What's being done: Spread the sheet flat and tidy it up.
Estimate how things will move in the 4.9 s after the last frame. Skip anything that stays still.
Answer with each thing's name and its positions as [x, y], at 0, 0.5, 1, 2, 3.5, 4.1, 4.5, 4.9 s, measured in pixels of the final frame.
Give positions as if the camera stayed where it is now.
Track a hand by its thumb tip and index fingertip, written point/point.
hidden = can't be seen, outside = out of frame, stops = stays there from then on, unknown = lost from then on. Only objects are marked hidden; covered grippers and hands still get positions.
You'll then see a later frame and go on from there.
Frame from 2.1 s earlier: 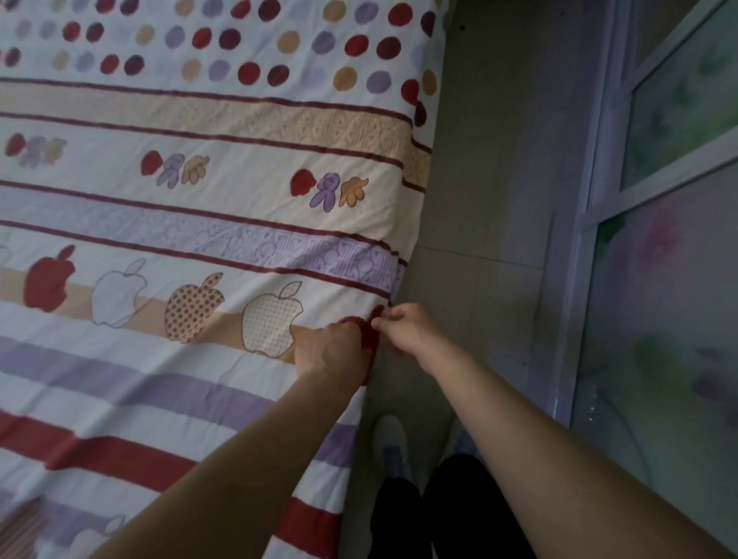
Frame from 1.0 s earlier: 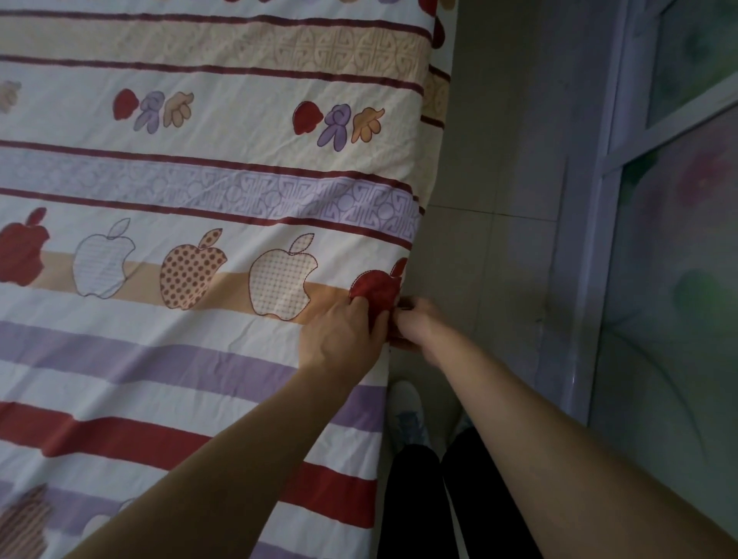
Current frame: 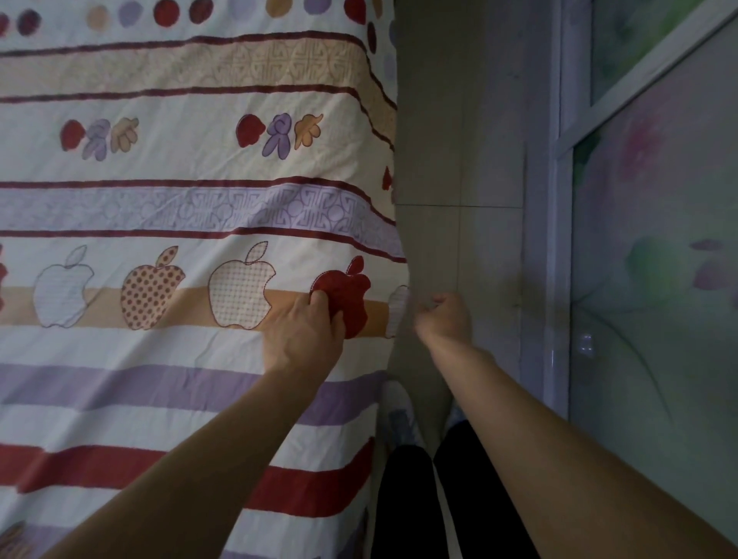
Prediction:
striped bed sheet with apples and polka dots: [196, 248] [144, 280] [149, 303] [123, 393] [129, 514] outside outside outside
left hand: [337, 306]/[325, 317] [327, 348]/[310, 358] [325, 364]/[324, 361] [324, 462]/[309, 464] outside outside outside outside
right hand: [423, 304]/[434, 299] [334, 298]/[345, 304] [335, 303]/[345, 308] [341, 411]/[345, 415] [342, 523]/[344, 523] outside outside outside

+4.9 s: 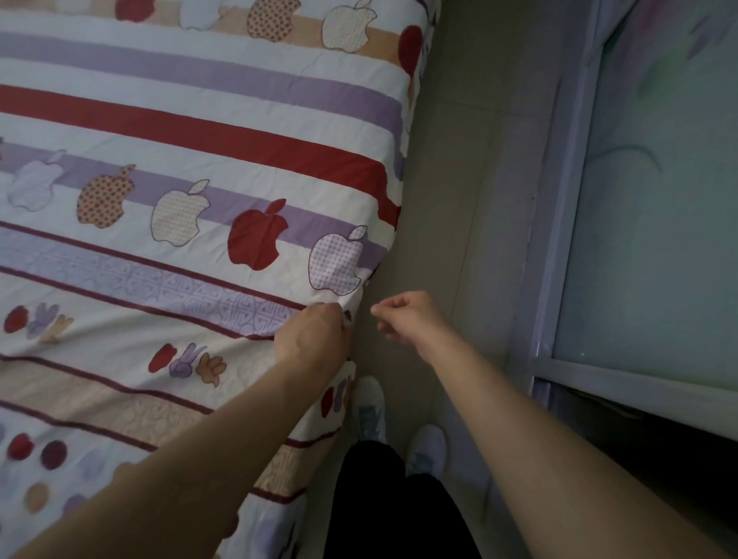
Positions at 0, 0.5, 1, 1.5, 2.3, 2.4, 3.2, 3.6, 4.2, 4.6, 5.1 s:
striped bed sheet with apples and polka dots: [196, 231] [166, 310] [153, 357] [141, 373] [108, 434] [104, 437] [65, 519] [72, 550] outside outside outside
left hand: [346, 319]/[340, 326] [311, 396]/[291, 403] [311, 422]/[312, 421] [299, 444]/[293, 453] [249, 515]/[254, 513] [249, 526]/[252, 524] outside outside outside outside outside
right hand: [373, 306]/[379, 308] [314, 365]/[322, 374] [318, 382]/[328, 392] [322, 408]/[328, 420] [278, 489]/[299, 481] [283, 495]/[302, 492] outside outside outside outside outside

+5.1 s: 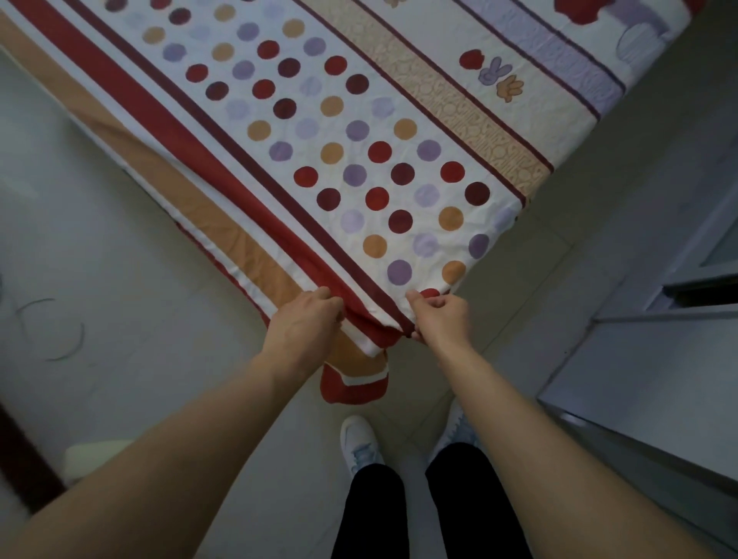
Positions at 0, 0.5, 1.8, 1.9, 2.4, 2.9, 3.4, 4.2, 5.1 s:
striped bed sheet with apples and polka dots: [352, 133] [341, 145] [289, 158] [295, 168] [287, 165] [278, 168] [275, 157] [306, 174] outside
left hand: [344, 316]/[347, 312] [282, 324]/[296, 304] [251, 298]/[270, 278] [251, 295]/[272, 274] [246, 293]/[253, 295] [239, 301]/[243, 303] [252, 312]/[255, 306] [304, 340]/[305, 338] unknown
right hand: [409, 287]/[415, 310] [316, 321]/[326, 318] [286, 337]/[308, 319] [291, 339]/[308, 323] [289, 340]/[293, 344] [280, 349]/[287, 351] [316, 354]/[332, 347] [351, 383]/[357, 385] unknown

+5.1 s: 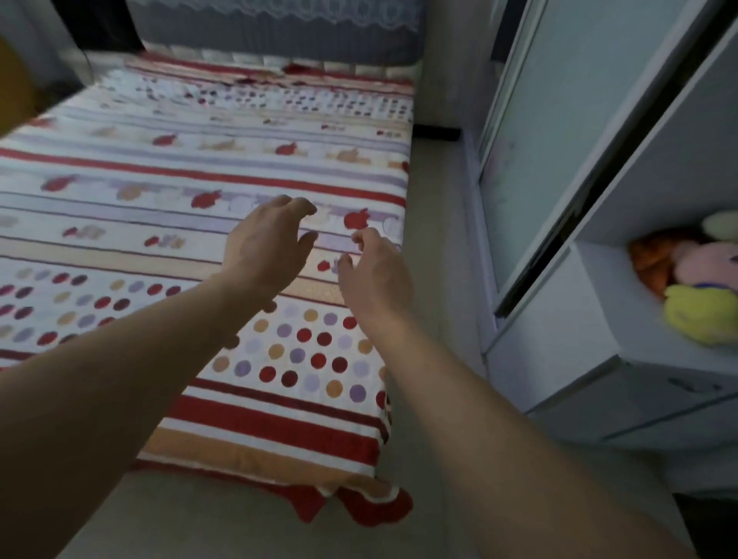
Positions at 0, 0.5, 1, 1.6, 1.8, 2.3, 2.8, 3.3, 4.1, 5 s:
left hand: [316, 226]/[312, 200] outside unknown
right hand: [341, 249]/[352, 233] outside unknown

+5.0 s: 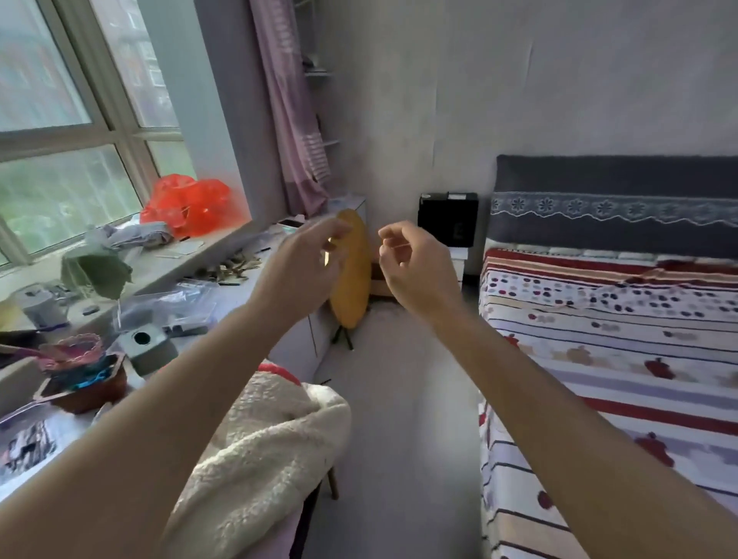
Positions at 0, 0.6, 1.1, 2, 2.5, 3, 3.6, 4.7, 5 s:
striped bed sheet with apples and polka dots: [611, 380] [611, 380] [611, 380] [611, 380] [611, 380] [611, 380] [611, 380] [611, 380] [532, 250]
left hand: [340, 251]/[351, 233] [440, 184]/[447, 169] [480, 160]/[487, 151] [504, 155]/[508, 152] [510, 161]/[514, 160] [503, 180]/[508, 180] [507, 201]/[509, 202] [493, 240]/[494, 242] [494, 246]/[495, 247]
right hand: [385, 249]/[378, 238] [467, 184]/[472, 171] [504, 165]/[505, 156] [515, 156]/[518, 152] [519, 161]/[521, 160] [514, 179]/[516, 180] [516, 206]/[517, 206] [504, 242]/[504, 242] [505, 249]/[507, 248]

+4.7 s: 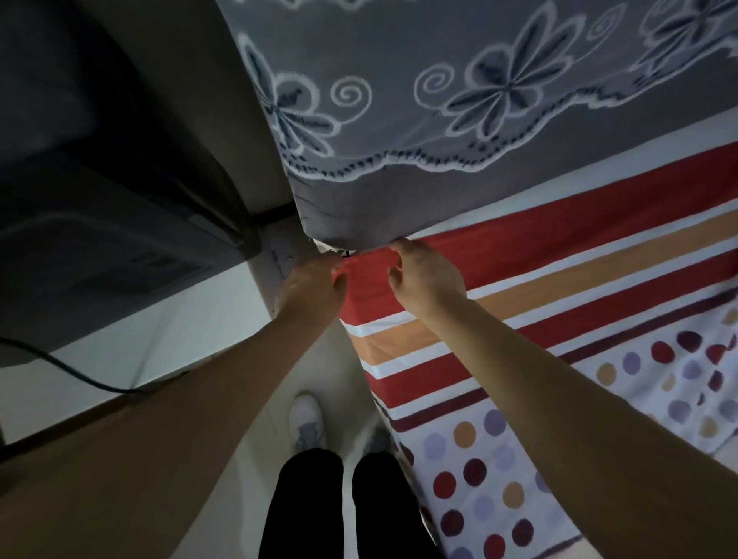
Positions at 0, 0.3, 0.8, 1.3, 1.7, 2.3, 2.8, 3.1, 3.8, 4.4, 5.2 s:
striped bed sheet with apples and polka dots: [571, 323] [536, 314] [522, 312] [485, 314] [510, 321] [525, 315] [512, 312] [507, 310] [534, 310] [516, 311] [536, 329]
left hand: [344, 274]/[348, 265] [349, 267]/[349, 254] [337, 263]/[340, 261] [297, 264]/[295, 266] [305, 270]/[301, 268] [343, 269]/[338, 271] [336, 264]/[337, 266] [327, 252]/[329, 253] [339, 253]/[331, 258] [332, 246]/[327, 254] [354, 281]/[330, 255]
right hand: [391, 264]/[388, 243] [396, 261]/[397, 241] [391, 252]/[393, 252] [346, 262]/[349, 261] [363, 270]/[358, 258] [391, 252]/[395, 239] [388, 258]/[392, 244] [382, 245]/[386, 247] [402, 259]/[423, 228] [374, 261]/[407, 223] [374, 289]/[423, 247]

